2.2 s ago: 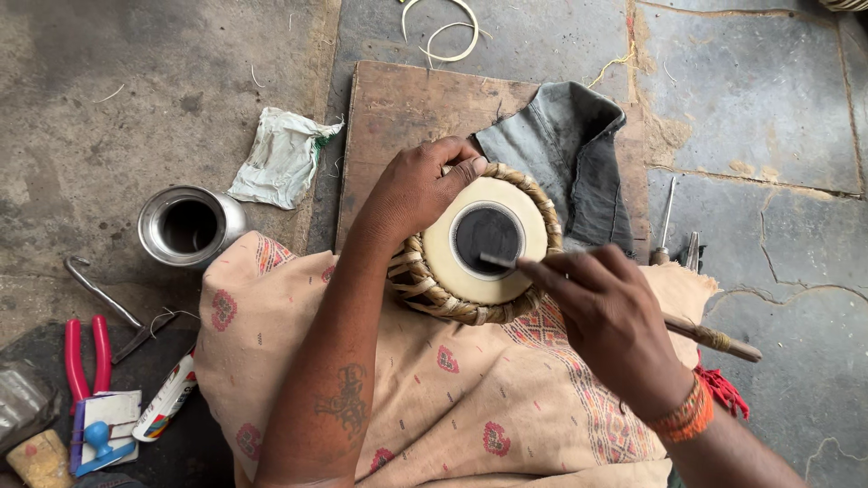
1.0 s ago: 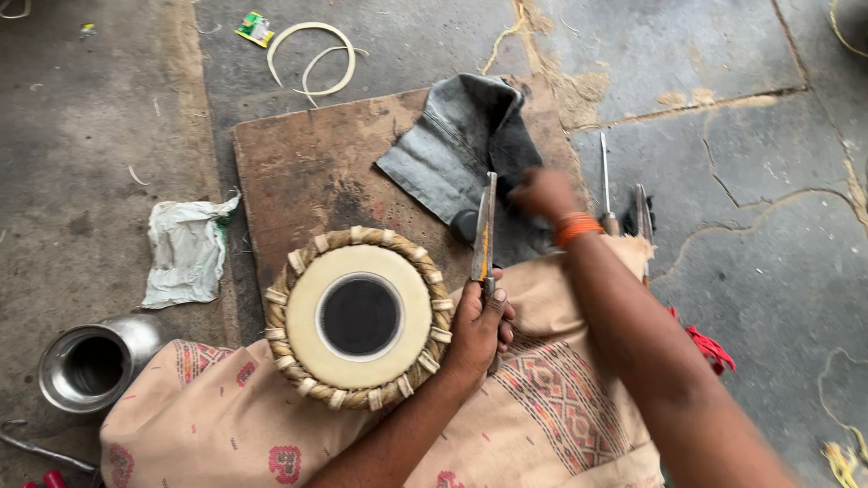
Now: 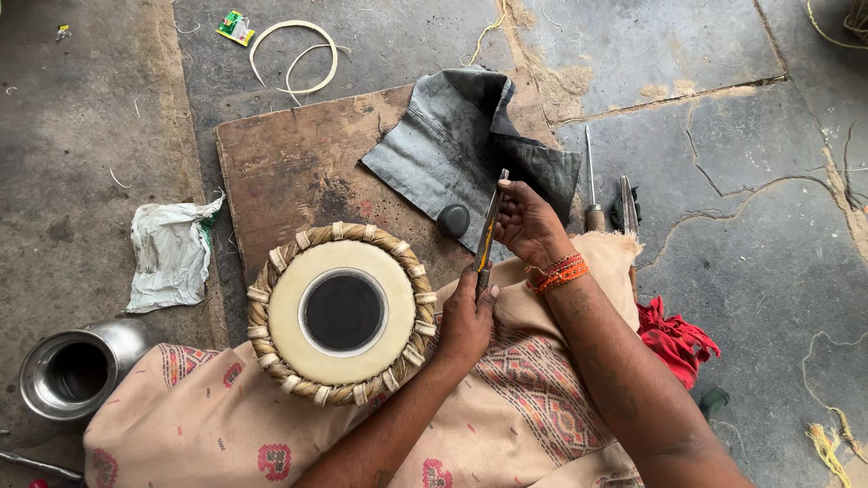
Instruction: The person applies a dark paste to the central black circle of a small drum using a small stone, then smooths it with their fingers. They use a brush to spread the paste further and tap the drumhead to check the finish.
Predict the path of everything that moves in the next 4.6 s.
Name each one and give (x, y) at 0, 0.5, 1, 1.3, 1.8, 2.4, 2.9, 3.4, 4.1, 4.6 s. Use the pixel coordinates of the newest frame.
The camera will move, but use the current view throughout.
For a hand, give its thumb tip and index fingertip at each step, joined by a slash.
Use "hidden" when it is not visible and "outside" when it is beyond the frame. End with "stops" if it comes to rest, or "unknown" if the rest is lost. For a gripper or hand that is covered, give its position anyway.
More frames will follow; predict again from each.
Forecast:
small tabla drum: (342, 312) (342, 312) (342, 312) (342, 312) (342, 312) (342, 312) (378, 280) (383, 276) (422, 239) (447, 231)
wooden-handled metal scraper knife: (483, 258) (488, 252) (490, 253) (482, 246) (485, 203) (476, 192) stops
dark grey cloth piece: (464, 149) (459, 146) (458, 146) (458, 146) (436, 143) stops
left hand: (496, 288)/(486, 267) (487, 300)/(470, 251) (488, 300)/(469, 248) (486, 292)/(464, 246) (500, 279)/(473, 244) (316, 211)/(306, 164) (348, 205)/(360, 190) (354, 200)/(363, 190) (390, 169)/(402, 169) (410, 165)/(422, 170)
right hand: (504, 181)/(505, 193) (503, 161)/(510, 160) (521, 146)/(522, 139) (512, 181)/(506, 158) (486, 171)/(479, 165) (505, 150)/(498, 153) (395, 401)/(365, 280) (374, 392)/(346, 281) (144, 350)/(110, 353) (140, 343)/(139, 332)

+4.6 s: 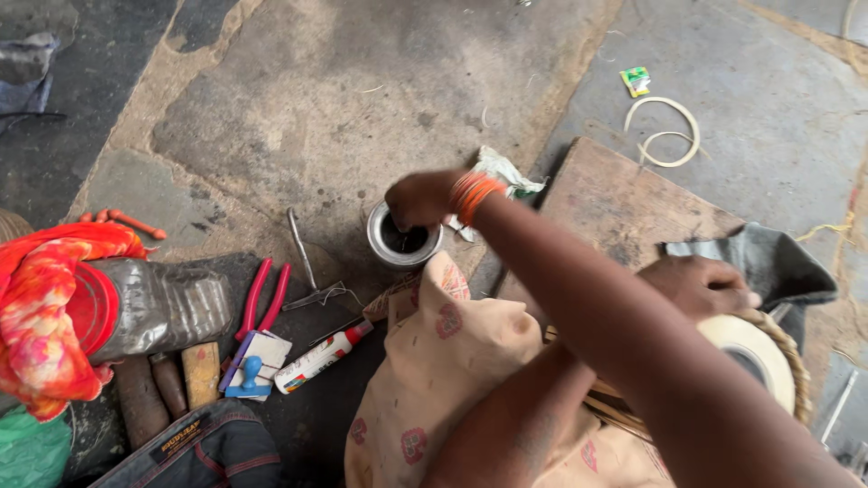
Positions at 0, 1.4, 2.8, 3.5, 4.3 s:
small tabla drum: (732, 373) (656, 352) (665, 369) (673, 370) (669, 364)
left hand: (756, 303)/(739, 306) (698, 278)/(685, 258) (709, 302)/(678, 291) (710, 308)/(710, 293) (712, 299)/(705, 289)
right hand: (415, 241)/(414, 231) outside (646, 475)/(716, 376) (657, 471)/(725, 377) (649, 453)/(717, 370)

